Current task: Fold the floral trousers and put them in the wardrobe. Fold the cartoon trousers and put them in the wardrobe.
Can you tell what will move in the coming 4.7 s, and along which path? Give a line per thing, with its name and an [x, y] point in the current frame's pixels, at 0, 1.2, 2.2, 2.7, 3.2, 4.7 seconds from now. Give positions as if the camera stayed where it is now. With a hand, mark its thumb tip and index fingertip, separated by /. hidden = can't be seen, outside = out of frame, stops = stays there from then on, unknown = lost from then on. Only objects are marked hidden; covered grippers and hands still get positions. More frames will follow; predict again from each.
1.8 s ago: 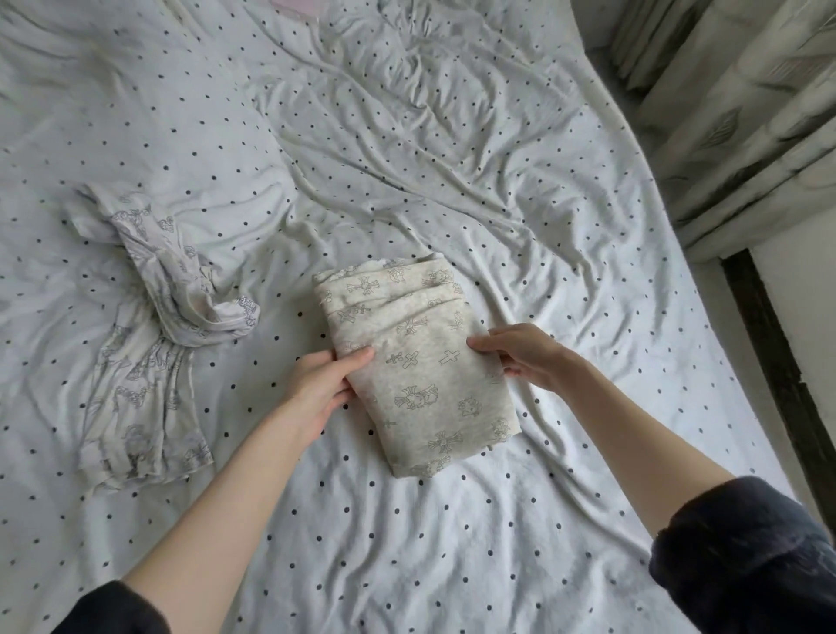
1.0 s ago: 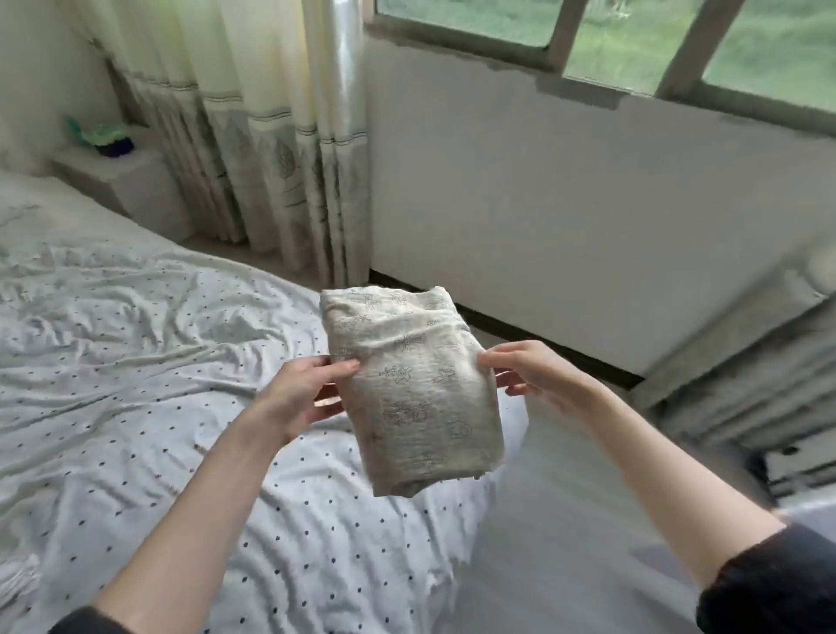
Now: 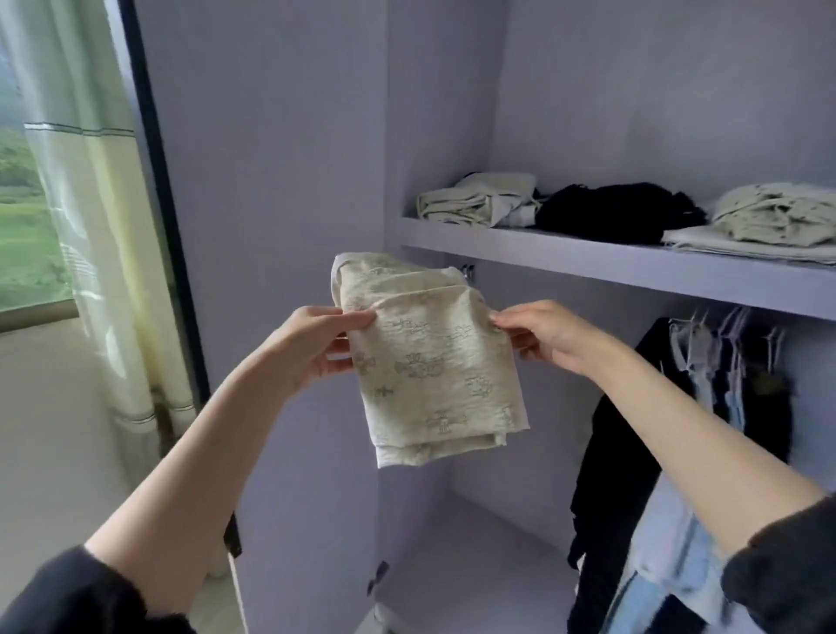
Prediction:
cream floral trousers: [431, 362] [626, 194] [584, 182] hidden hidden hidden
left hand: [377, 318]/[376, 322] [596, 166]/[591, 169] [726, 229]/[765, 209] unknown
right hand: [483, 320]/[481, 327] [675, 164]/[682, 173] [815, 269]/[827, 258] unknown

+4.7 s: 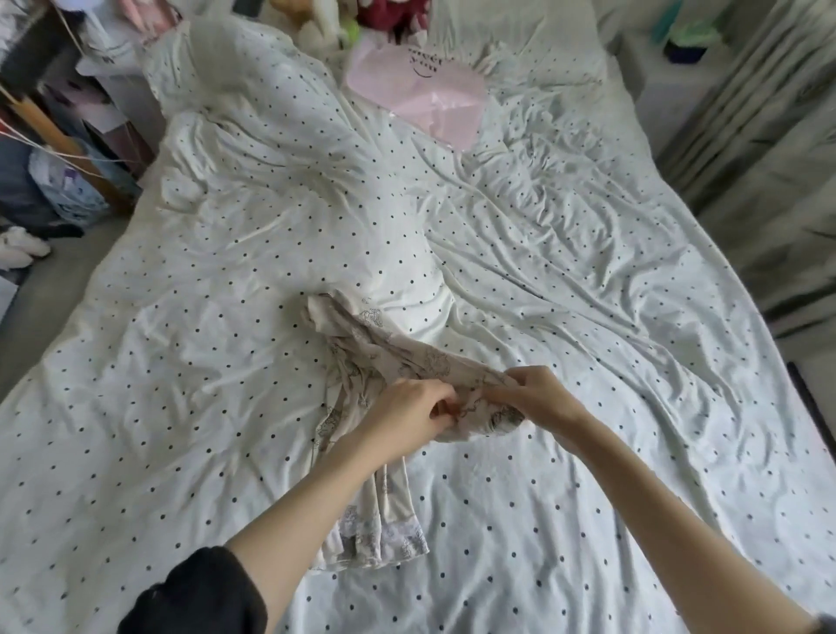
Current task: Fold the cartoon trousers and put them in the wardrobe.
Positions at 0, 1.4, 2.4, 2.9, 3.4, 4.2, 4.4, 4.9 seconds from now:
pale pink cartoon-print trousers: [385, 392] [398, 501] [517, 609] [449, 546] [448, 479] hidden hidden [545, 527]
left hand: [455, 415]/[460, 398] [380, 356]/[408, 337] [705, 476]/[737, 491] [496, 337]/[616, 317] outside/[116, 102] unknown
right hand: [481, 393]/[488, 404] [669, 321]/[691, 347] [795, 462]/outside [615, 510]/[638, 503] outside unknown

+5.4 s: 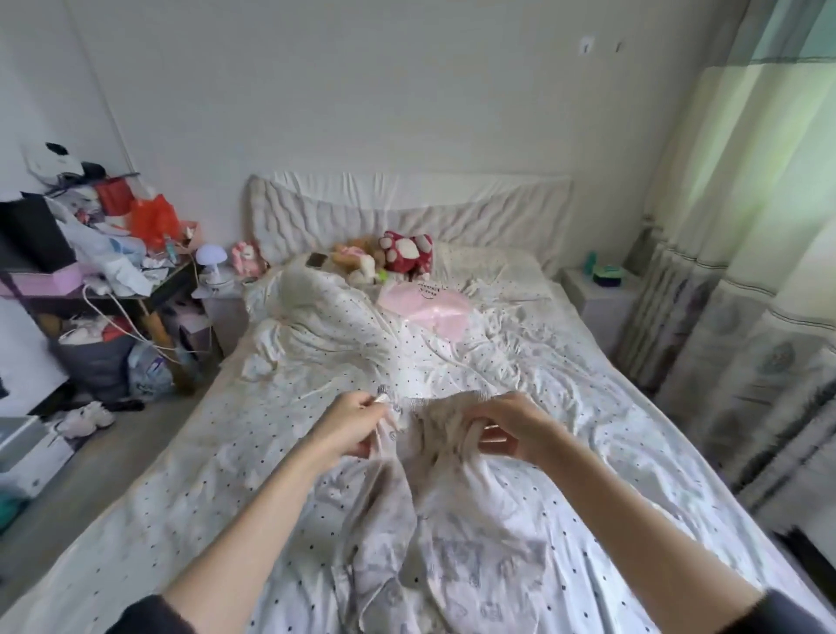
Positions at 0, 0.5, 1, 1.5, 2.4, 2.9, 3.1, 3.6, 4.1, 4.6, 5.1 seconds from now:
pale pink cartoon-print trousers: [444, 529] [448, 553] [465, 505] [476, 357] [583, 162] [608, 257] [602, 422] outside outside outside [504, 622]
left hand: [384, 409]/[393, 418] [442, 447]/[474, 446] [443, 392]/[446, 369] [492, 162]/[475, 171] outside [578, 141]/[571, 144] [570, 325]/[580, 309] outside outside outside outside
right hand: [465, 420]/[467, 423] [453, 411]/[459, 424] [510, 333]/[507, 347] [583, 169]/[570, 175] outside [757, 117]/[741, 146] [754, 309]/[732, 322] outside outside outside outside

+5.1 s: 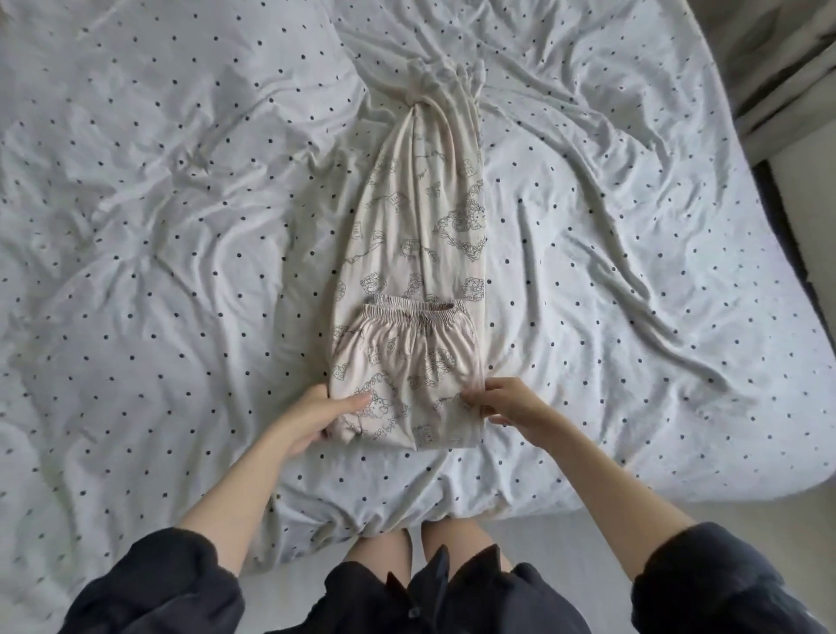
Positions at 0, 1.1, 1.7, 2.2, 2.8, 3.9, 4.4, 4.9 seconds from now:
pale pink cartoon-print trousers: [413, 281] [428, 219] [427, 307] [430, 297] [436, 295] [436, 292] [433, 295] [433, 304]
left hand: [376, 398]/[363, 398] [375, 278]/[362, 281] [350, 324]/[347, 322] [411, 125]/[435, 102] [440, 143]/[428, 136] [388, 162]/[400, 151] [383, 175]/[390, 162] [367, 245]/[375, 248]
right hand: [462, 396]/[465, 404] [471, 284]/[481, 289] [490, 329]/[501, 348] [459, 150]/[452, 155] [512, 151]/[516, 155] [497, 170]/[495, 166] [494, 188]/[495, 186] [499, 251]/[489, 267]

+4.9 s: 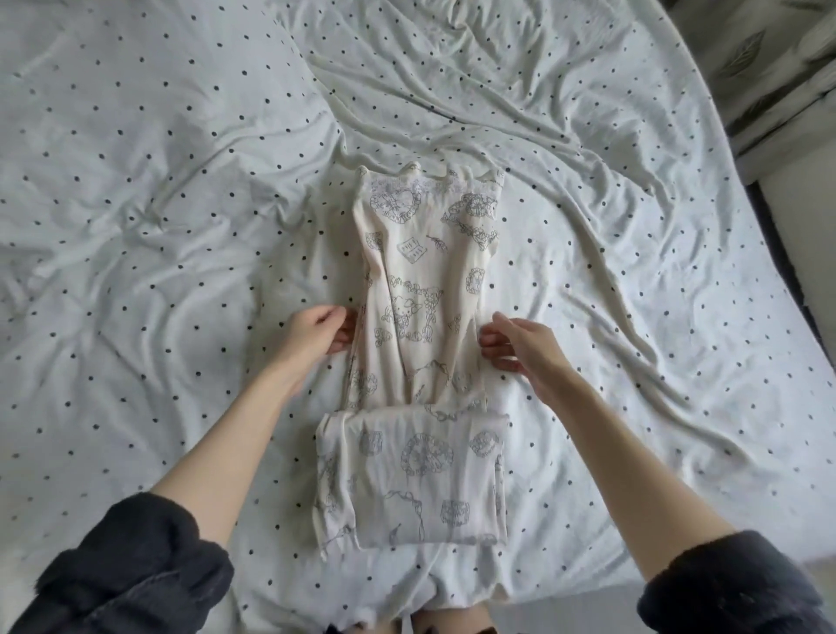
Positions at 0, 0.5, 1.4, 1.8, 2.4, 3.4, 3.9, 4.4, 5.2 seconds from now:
pale pink cartoon-print trousers: [418, 379] [417, 388] [417, 296] [427, 318] [407, 257] [452, 411] outside hidden hidden
left hand: [342, 312]/[352, 313] [368, 504]/[348, 487] [373, 364]/[363, 355] [326, 310]/[360, 339] [401, 324]/[395, 259] [367, 453]/[432, 404] outside unknown
right hand: [490, 318]/[480, 336] [470, 481]/[471, 492] [475, 361]/[485, 376] [521, 335]/[524, 356] [435, 258]/[441, 221] [493, 481]/[483, 446] outside unknown

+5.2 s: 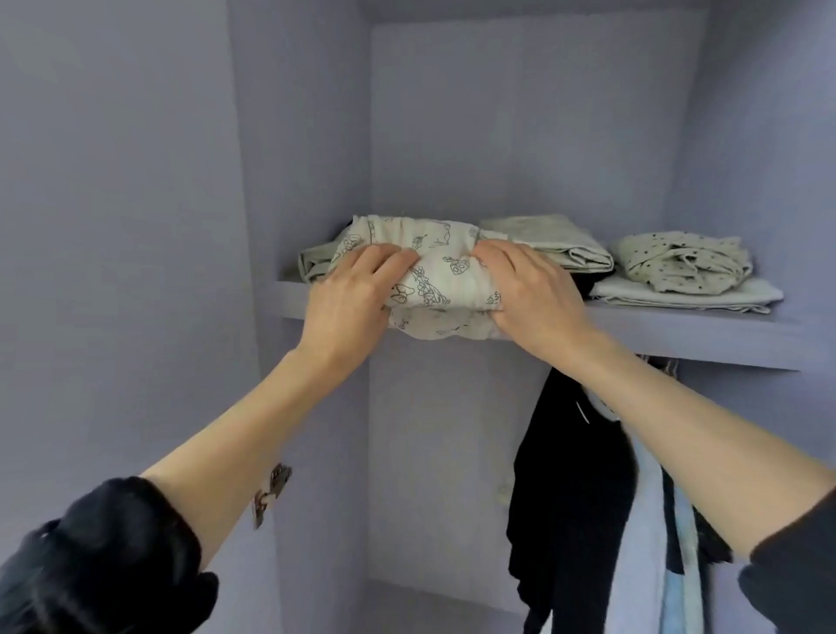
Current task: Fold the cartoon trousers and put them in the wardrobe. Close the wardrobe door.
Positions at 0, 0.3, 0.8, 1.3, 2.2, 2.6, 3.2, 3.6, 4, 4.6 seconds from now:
pale pink cartoon-print trousers: [428, 272] [431, 180] [400, 214] [283, 224] [283, 224] [283, 224] [283, 224] hidden hidden hidden
wardrobe door with long black handle: [124, 301] [124, 301] [124, 301] [124, 301] [124, 301] outside [117, 436] [322, 338] [347, 284] [341, 350]
left hand: [365, 296]/[407, 254] [377, 193]/[405, 157] [369, 245]/[380, 224] [344, 279]/[357, 245] outside outside [124, 528]/[72, 363] [425, 417]/[464, 346] [440, 389]/[486, 335] [542, 497]/[573, 440]
right hand: [502, 309]/[486, 263] [469, 198]/[457, 159] [415, 244]/[408, 219] [409, 277]/[395, 241] outside outside [191, 573]/[238, 530] [477, 465]/[490, 422] [508, 418]/[509, 382] [753, 563]/[729, 508]

